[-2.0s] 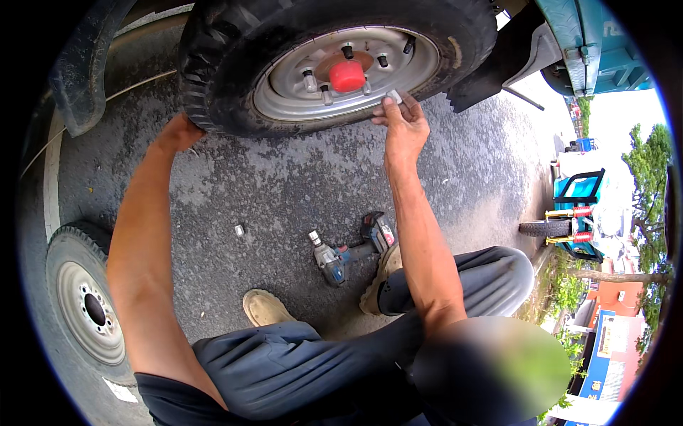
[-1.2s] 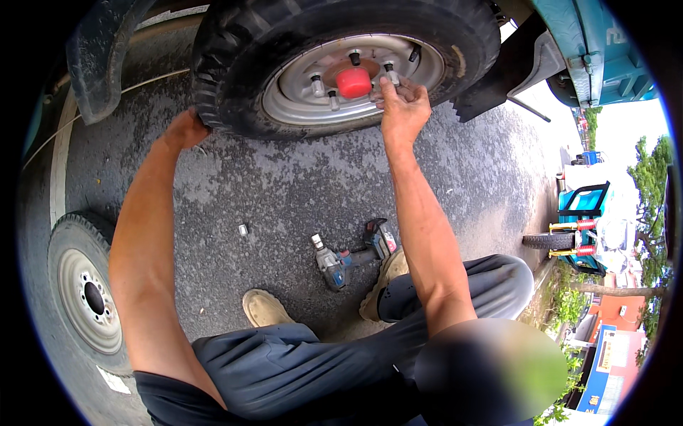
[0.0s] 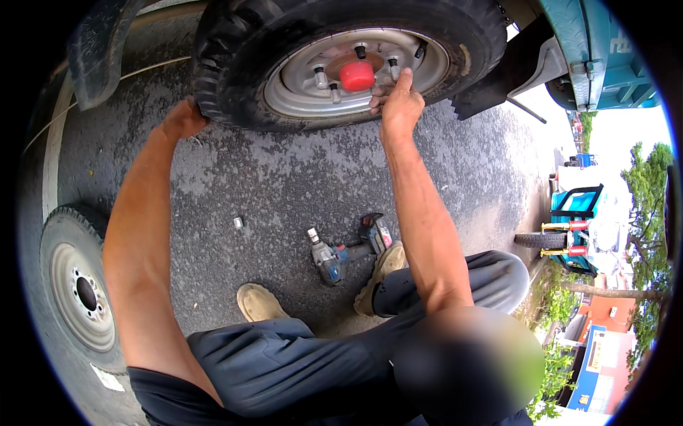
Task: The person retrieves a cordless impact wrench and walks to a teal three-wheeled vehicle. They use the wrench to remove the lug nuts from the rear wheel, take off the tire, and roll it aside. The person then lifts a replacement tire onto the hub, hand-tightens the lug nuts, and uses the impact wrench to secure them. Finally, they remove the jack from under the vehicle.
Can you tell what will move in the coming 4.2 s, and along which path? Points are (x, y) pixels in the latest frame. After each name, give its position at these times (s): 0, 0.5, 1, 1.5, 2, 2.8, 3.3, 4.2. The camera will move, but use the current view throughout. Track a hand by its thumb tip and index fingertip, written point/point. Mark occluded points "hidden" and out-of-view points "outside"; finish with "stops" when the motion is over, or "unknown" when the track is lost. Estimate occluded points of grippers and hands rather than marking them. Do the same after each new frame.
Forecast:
silver lug nut: (395, 72) (398, 74) (410, 81) (401, 76) stops
silver lug nut: (238, 223) (238, 223) (238, 223) (238, 223) (269, 175) (361, 68) stops
left hand: (208, 110)/(218, 98) (211, 105)/(219, 102) (229, 103)/(240, 96) (229, 110)/(235, 101) (198, 103)/(213, 97) (213, 118)/(219, 111) stops
right hand: (408, 69)/(386, 82) (398, 74)/(390, 91) (418, 82)/(413, 89) (418, 98)/(395, 100) (248, 229)/(235, 223) (357, 68)/(371, 68) (357, 66)/(372, 63) (367, 64)/(375, 71)

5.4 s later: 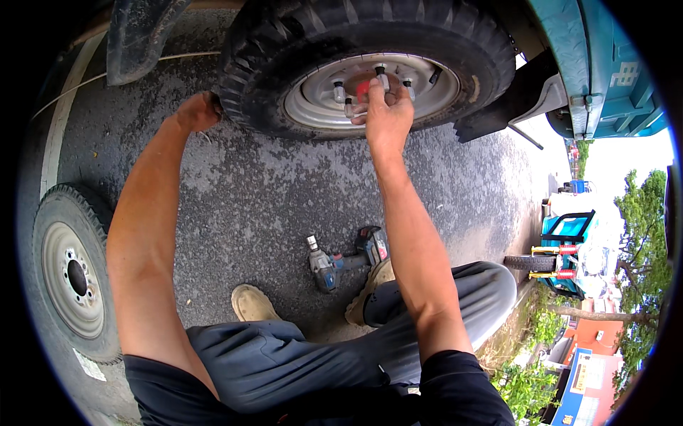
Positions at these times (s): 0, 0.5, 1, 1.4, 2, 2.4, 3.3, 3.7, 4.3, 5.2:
cordless impact wrench: (340, 263) (340, 263) (340, 263) (334, 258) (415, 190) (445, 157) (422, 134) (435, 144) (375, 174) (372, 156)
silver lug nut: (383, 82) (375, 74) (383, 75) (389, 75) (400, 76) stops
left hand: (219, 110)/(229, 97) (205, 107)/(213, 94) (182, 140)/(182, 138) (182, 161)/(184, 156) (351, 131)/(344, 147) (386, 87)/(382, 102) (375, 81)/(377, 97) (385, 72)/(388, 93) (340, 123)/(335, 131) (348, 108)/(341, 117)
right hand: (377, 77)/(378, 78) (391, 71)/(359, 78) (314, 226)/(318, 218) (327, 264)/(327, 253) (351, 202)/(358, 167) (361, 155)/(368, 139) (345, 139)/(360, 111) (357, 139)/(365, 115) (338, 178)/(348, 155) (337, 158)/(347, 144)

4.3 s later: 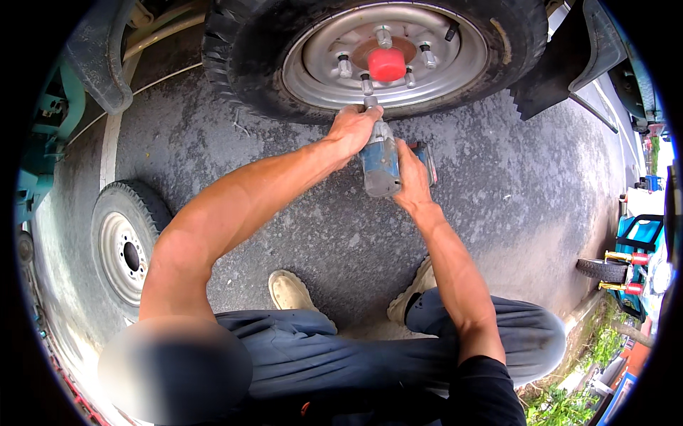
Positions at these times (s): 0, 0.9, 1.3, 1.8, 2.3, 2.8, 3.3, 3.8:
cordless impact wrench: (382, 160) (380, 143) (380, 140) (377, 138) (374, 158) (359, 136) (357, 133) (373, 160)
left hand: (376, 107)/(377, 117) (383, 90)/(380, 101) (383, 82)/(378, 102) (371, 81)/(366, 94) (364, 96)/(359, 104) (373, 86)/(361, 87) (367, 81)/(361, 87) (379, 89)/(378, 100)
right hand: (380, 167)/(389, 142) (380, 145)/(389, 129) (390, 144)/(392, 129) (392, 141)/(390, 123) (364, 169)/(369, 132) (347, 140)/(356, 110) (346, 137)/(353, 108) (380, 135)/(365, 129)

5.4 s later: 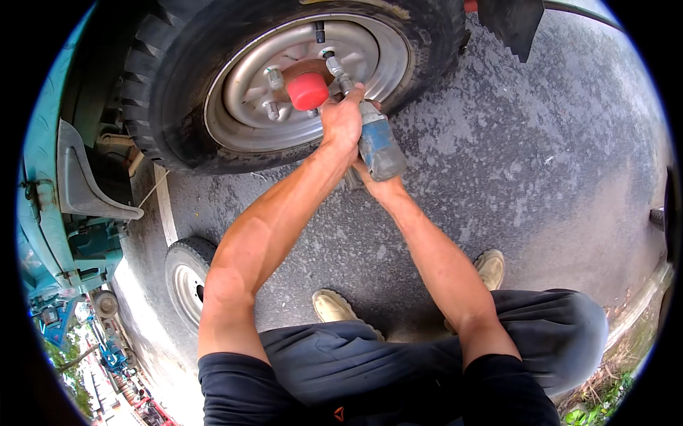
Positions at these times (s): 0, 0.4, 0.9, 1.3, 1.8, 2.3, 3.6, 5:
cordless impact wrench: (377, 141) (386, 155) (373, 127) (372, 121) (371, 120) (387, 147) (379, 137) (353, 155)
left hand: (361, 85)/(362, 95) (364, 92)/(373, 105) (354, 69)/(364, 77) (350, 64)/(359, 72) (348, 61)/(359, 71) (358, 86)/(370, 100) (356, 85)/(362, 97) (328, 105)/(337, 116)
right hand: (347, 154)/(357, 141) (357, 166)/(366, 155) (350, 142)/(361, 128) (348, 137)/(359, 120) (352, 131)/(355, 113) (369, 158)/(371, 143) (353, 156)/(360, 134) (353, 158)/(350, 131)

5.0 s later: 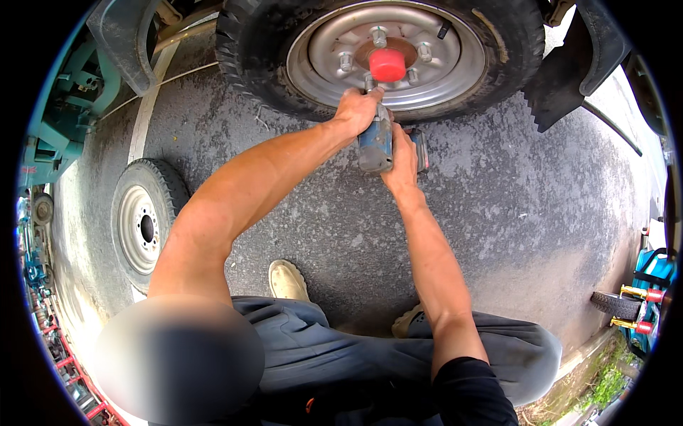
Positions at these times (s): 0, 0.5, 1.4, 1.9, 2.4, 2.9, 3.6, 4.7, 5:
cordless impact wrench: (378, 141) (356, 139) (328, 120) (375, 135) (374, 110) (381, 105) (271, 203) (261, 197) (264, 195)
left hand: (380, 88)/(379, 102) (354, 80)/(360, 96) (342, 64)/(344, 75) (379, 73)/(383, 82) (375, 43)/(397, 65) (387, 40)/(399, 63) (290, 186)/(275, 155) (274, 182)/(261, 147) (280, 179)/(267, 143)
right hand: (377, 143)/(385, 119) (348, 146)/(357, 124) (319, 130)/(341, 100) (346, 138)/(356, 127) (369, 116)/(380, 98) (369, 112)/(378, 94) (328, 188)/(328, 166) (466, 393)/(469, 384) (463, 414)/(466, 405)

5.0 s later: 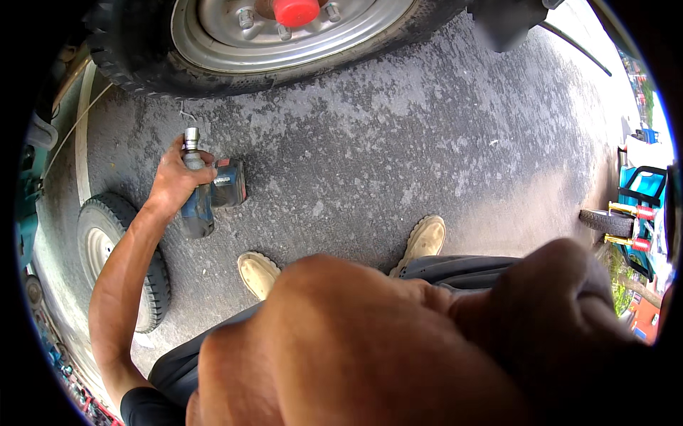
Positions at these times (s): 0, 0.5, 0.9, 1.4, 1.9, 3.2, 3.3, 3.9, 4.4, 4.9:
cordless impact wrench: (203, 193) (197, 194) (205, 188) (205, 191) (207, 193) (202, 193) (202, 192) (168, 250) (200, 247) (249, 261)
left hand: (212, 170)/(192, 135) (203, 175)/(182, 137) (210, 169)/(194, 131) (216, 167)/(197, 131) (214, 170)/(198, 132) (211, 170)/(188, 132) (205, 168)/(183, 131) (159, 258)/(145, 235) (171, 272)/(149, 251) (223, 215)/(203, 138)

